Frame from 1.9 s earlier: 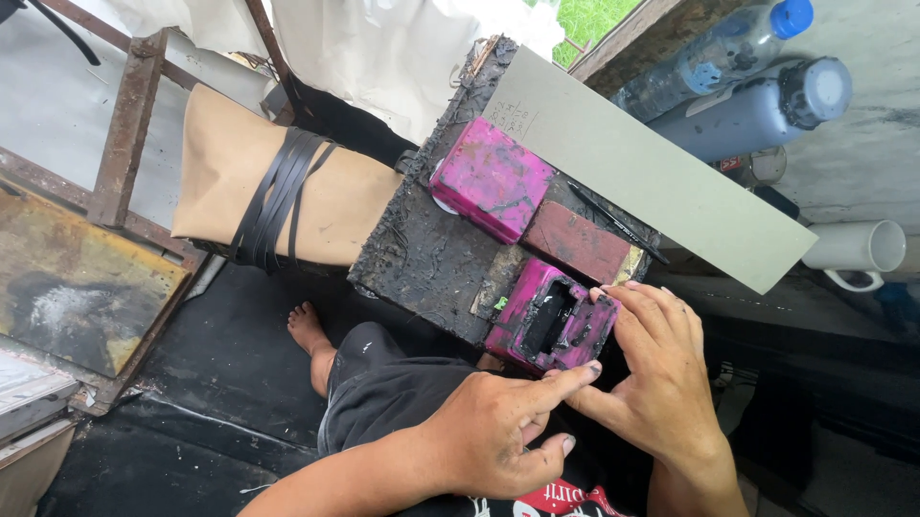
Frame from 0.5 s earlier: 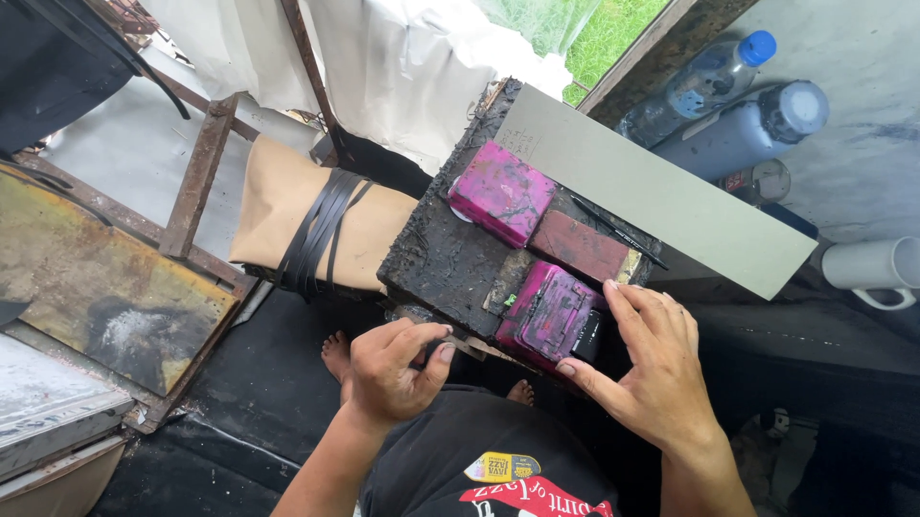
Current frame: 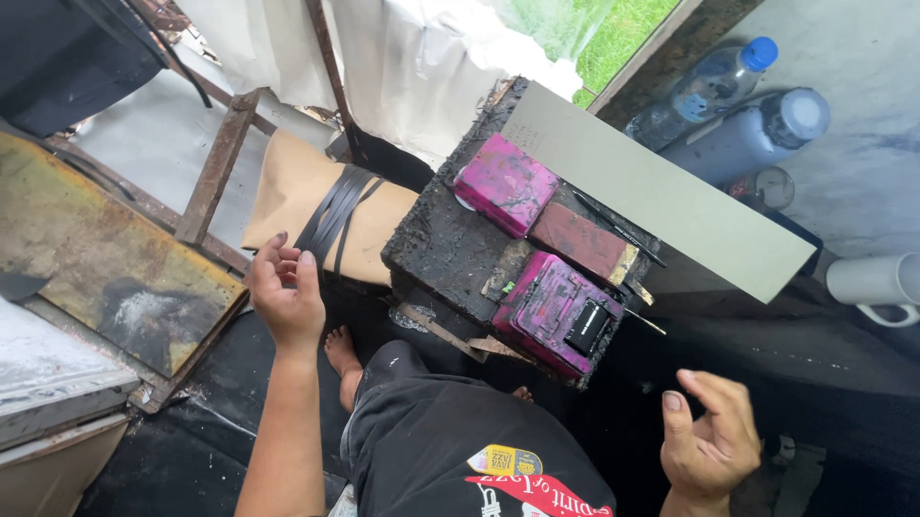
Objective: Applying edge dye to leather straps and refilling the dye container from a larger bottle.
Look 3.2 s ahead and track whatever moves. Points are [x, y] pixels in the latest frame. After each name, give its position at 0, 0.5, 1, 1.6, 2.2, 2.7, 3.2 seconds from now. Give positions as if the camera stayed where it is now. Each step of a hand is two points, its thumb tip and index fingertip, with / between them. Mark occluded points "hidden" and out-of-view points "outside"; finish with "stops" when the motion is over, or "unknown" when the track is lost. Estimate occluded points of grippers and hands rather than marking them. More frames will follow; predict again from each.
left hand: [306, 258]/[290, 241] [412, 298]/[393, 272] [547, 345]/[571, 278] [317, 214]/[304, 194] [336, 269]/[332, 263] [371, 272]/[373, 256] [381, 284]/[399, 284]
right hand: [668, 386]/[680, 374] [625, 394]/[668, 356] [601, 399]/[654, 346] [603, 411]/[617, 388] [578, 405]/[589, 390] [515, 414]/[524, 402] [501, 424]/[508, 411]

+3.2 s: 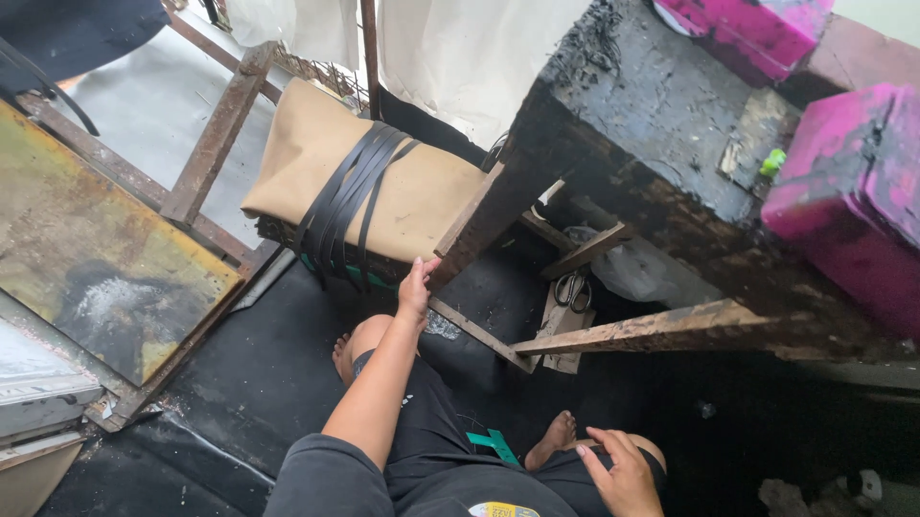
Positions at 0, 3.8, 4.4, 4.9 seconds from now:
black leather strap: hidden [418, 330] [498, 387] [483, 374]
left hand: [417, 257]/[438, 260] [404, 303]/[412, 286] [328, 242]/[350, 219] [304, 237]/[329, 188]
right hand: [582, 447]/[587, 429] [477, 399]/[485, 356] unknown

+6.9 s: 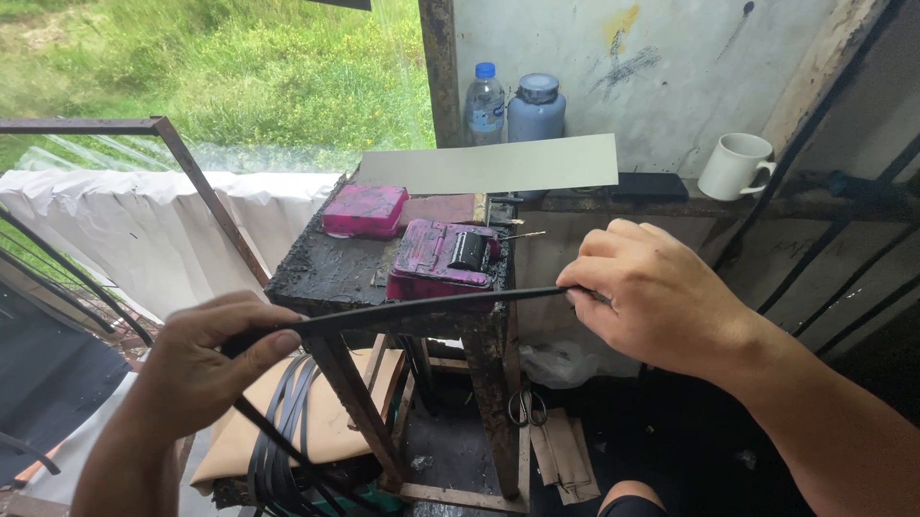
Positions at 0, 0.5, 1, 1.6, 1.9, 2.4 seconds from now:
black leather strap: [345, 317] [283, 200] [283, 209] [221, 195] [225, 213] [386, 230]
left hand: [294, 344]/[303, 326] [259, 216]/[240, 188] [272, 216]/[257, 189] [191, 209]/[181, 178] [195, 220]/[191, 196] [406, 250]/[412, 225]
right hand: [572, 294]/[567, 291] [488, 242]/[486, 218] [461, 242]/[461, 225] [459, 239]/[447, 219] [451, 239]/[434, 229] [452, 243]/[436, 235]

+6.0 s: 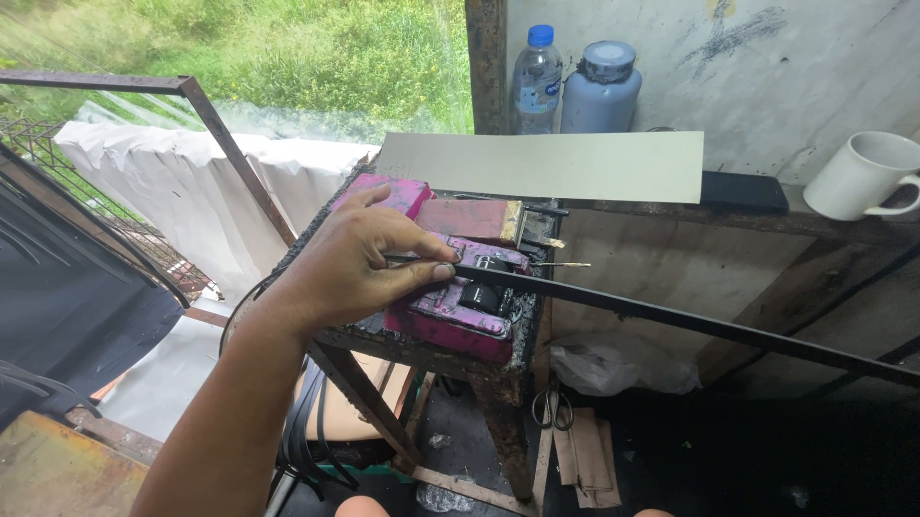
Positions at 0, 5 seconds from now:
black leather strap: [618, 304] [681, 342]
left hand: [448, 274]/[457, 261] [466, 266]/[486, 254]

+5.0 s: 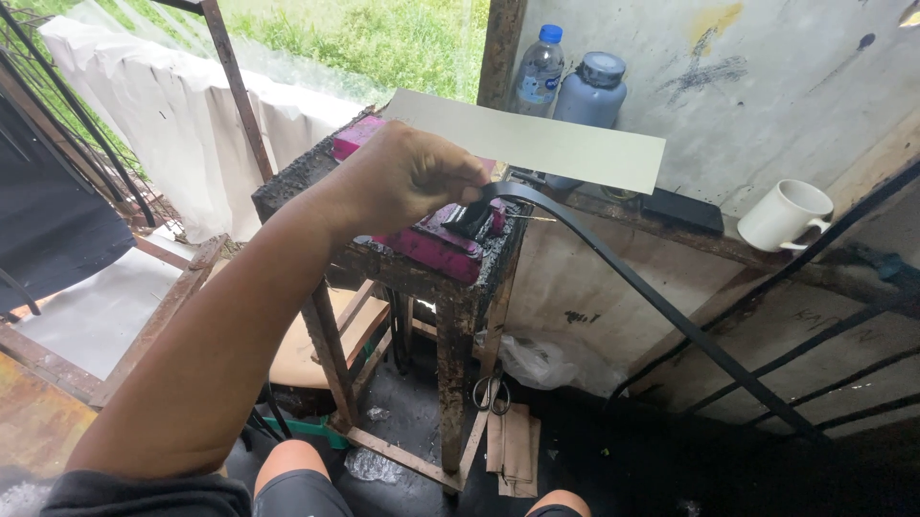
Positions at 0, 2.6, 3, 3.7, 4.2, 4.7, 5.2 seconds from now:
black leather strap: [632, 280] outside outside hidden hidden hidden hidden

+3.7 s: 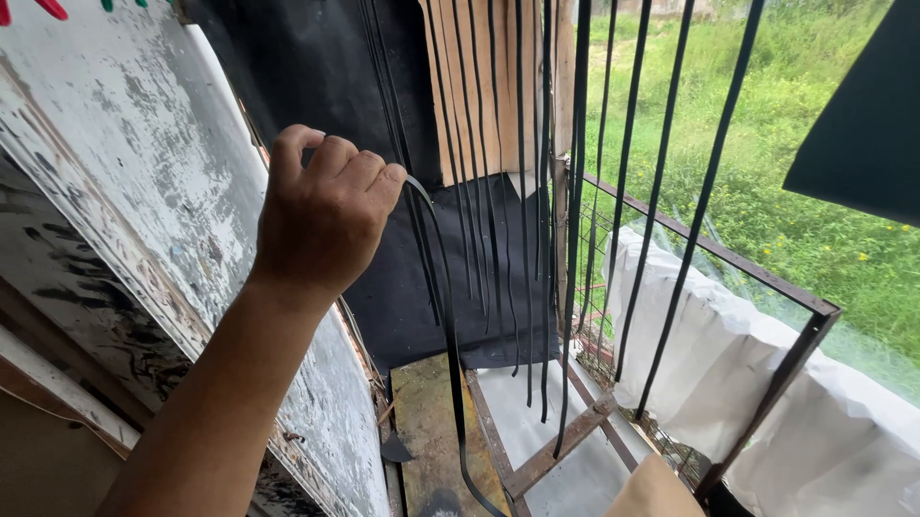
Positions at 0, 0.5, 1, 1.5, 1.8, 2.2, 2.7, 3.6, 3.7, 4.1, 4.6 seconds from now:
black leather strap: [453, 352] [425, 287] [417, 251] [412, 249] [403, 241] [378, 224] [339, 185] [330, 171] [331, 167] [319, 142] [309, 118]
left hand: [380, 156]/[390, 174] [367, 136]/[363, 134] [343, 134]/[338, 129] [336, 127]/[331, 126] [335, 114]/[332, 112] [317, 102]/[312, 102] [249, 62]/[245, 59] [227, 52]/[226, 51] [232, 46]/[229, 42] [230, 1]/outside outside

